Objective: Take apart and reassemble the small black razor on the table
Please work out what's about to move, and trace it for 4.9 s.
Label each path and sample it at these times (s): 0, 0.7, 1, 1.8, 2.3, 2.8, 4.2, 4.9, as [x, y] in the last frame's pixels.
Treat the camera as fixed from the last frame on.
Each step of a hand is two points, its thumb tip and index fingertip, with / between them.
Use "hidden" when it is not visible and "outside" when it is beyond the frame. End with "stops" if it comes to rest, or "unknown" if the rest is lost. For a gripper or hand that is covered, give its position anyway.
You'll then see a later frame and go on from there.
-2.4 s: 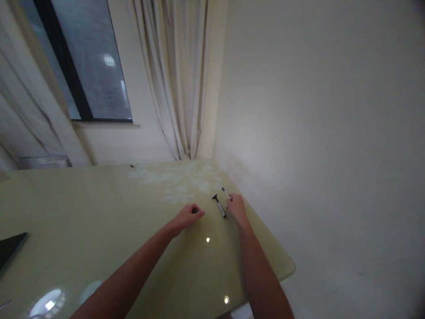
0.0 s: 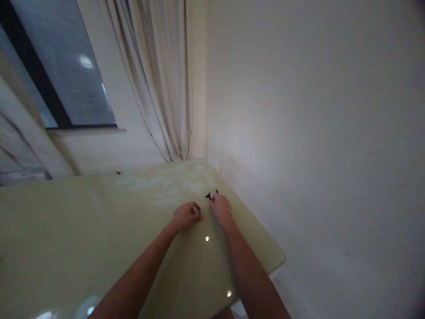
black and silver razor handle: [212, 200] [213, 205] [213, 205] [210, 200] [190, 206] [151, 218] [145, 221] [144, 222]
white toothbrush with dark bristles: [218, 193] [218, 193] [218, 193] [218, 193] [218, 193] [218, 193] [146, 219] [144, 223]
small razor blade cartridge: [200, 213] [204, 208] [204, 208] [202, 206] [137, 223] [132, 221] [128, 224] [128, 224]
small razor blade cartridge: [208, 195] [206, 195] [206, 195] [206, 195] [184, 201] [148, 210] [143, 209] [142, 210]
left hand: [200, 217]/[199, 211] [197, 228]/[196, 235] [191, 229]/[198, 228] [205, 209]/[202, 204] [139, 222]/[141, 218] [132, 223]/[135, 217] [149, 225]/[144, 235] [148, 227]/[142, 237]
right hand: [212, 201]/[212, 202] [223, 192]/[223, 196] [226, 193]/[224, 197] [212, 197]/[215, 200] [191, 209]/[190, 207] [150, 217]/[153, 214] [157, 224]/[158, 212] [152, 247]/[155, 227]

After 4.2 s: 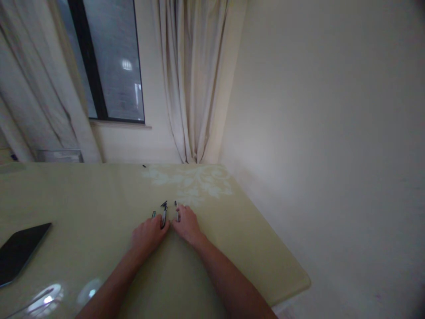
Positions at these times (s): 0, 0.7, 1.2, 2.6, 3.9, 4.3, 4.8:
black and silver razor handle: [164, 216] [162, 217] [164, 217] [188, 214] [227, 199] [228, 199] [216, 202]
small razor blade cartridge: [164, 204] [163, 204] [163, 204] [181, 212] [211, 208] [214, 207] [216, 208]
left hand: [168, 221]/[161, 229] [166, 222]/[159, 231] [166, 220]/[160, 229] [182, 218]/[181, 205] [211, 214]/[210, 206] [216, 214]/[213, 205] [155, 219]/[154, 207]
right hand: [173, 221]/[175, 210] [169, 242]/[172, 224] [169, 245]/[172, 230] [190, 214]/[187, 223] [229, 185]/[227, 201] [231, 186]/[227, 201] [218, 188]/[215, 206]

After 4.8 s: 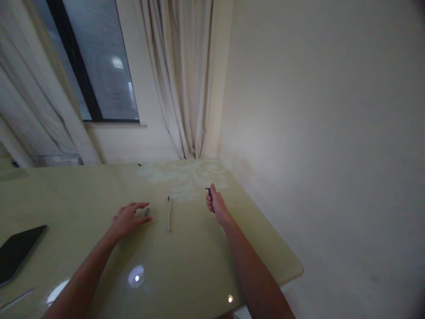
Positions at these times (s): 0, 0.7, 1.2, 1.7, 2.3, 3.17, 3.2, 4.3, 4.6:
black and silver razor handle: [211, 196] [191, 209] [189, 211] [187, 214] stops
small razor blade cartridge: [147, 212] [175, 213] [176, 217] [175, 219] [166, 210] [169, 214] stops
left hand: [152, 215]/[151, 204] [178, 218]/[175, 206] [179, 222]/[177, 210] [177, 225]/[176, 215] [168, 216]/[169, 204] [170, 220]/[171, 206] stops
right hand: [212, 182]/[211, 200] [177, 212]/[178, 217] [177, 216]/[178, 219] [173, 220]/[177, 222] [181, 209]/[175, 216] [177, 214]/[173, 220] stops

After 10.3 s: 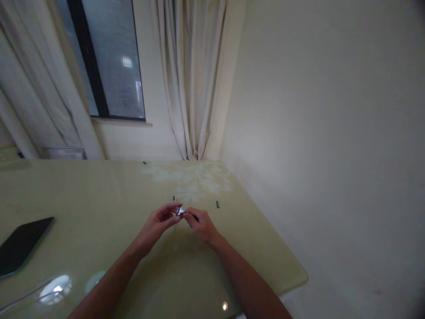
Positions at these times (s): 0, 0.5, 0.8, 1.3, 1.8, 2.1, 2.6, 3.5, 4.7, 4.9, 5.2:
black and silver razor handle: [191, 214] [189, 214] [201, 198] [231, 199] [232, 201] [231, 208] stops
white toothbrush with dark bristles: [174, 200] [174, 200] [174, 200] [173, 211] [175, 206] [214, 192] [228, 190] [202, 202] stops
small razor blade cartridge: [178, 211] [178, 210] [194, 196] [224, 193] [227, 196] stops
small razor blade cartridge: [217, 204] [217, 204] [217, 204] [217, 204] [217, 204] [215, 203] [212, 202] [192, 213] [191, 211] stops
left hand: [180, 216]/[181, 206] [179, 215]/[180, 206] [175, 209]/[176, 206] [175, 220]/[168, 230] [175, 216]/[171, 226] [207, 205]/[204, 212] [212, 206]/[211, 202] [192, 215]/[190, 211] [192, 212]/[189, 212] [191, 211]/[189, 210] [190, 211]/[189, 208]
right hand: [183, 214]/[181, 221] [183, 213]/[182, 221] [198, 200]/[195, 202] [228, 198]/[227, 201] [226, 197]/[227, 200] [210, 192]/[209, 200] [223, 193]/[221, 199] [195, 209]/[197, 214] [193, 207]/[196, 212] stops

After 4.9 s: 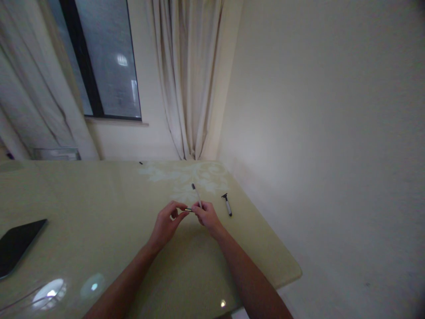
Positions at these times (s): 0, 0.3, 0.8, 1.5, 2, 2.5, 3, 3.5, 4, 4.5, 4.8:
white toothbrush with dark bristles: [199, 199] [199, 200] [199, 198] [201, 198] [202, 198] [205, 198] [202, 200] [196, 204] [194, 209] stops
small razor blade cartridge: [189, 210] [189, 209] [189, 212] [187, 207] [189, 209] [192, 209] [189, 213] [183, 208] stops
left hand: [188, 211]/[186, 210] [187, 211]/[186, 208] [189, 214]/[186, 214] [184, 210]/[183, 208] [189, 213]/[186, 211] [191, 215]/[189, 212] [190, 218]/[191, 207] [186, 212]/[182, 204] stops

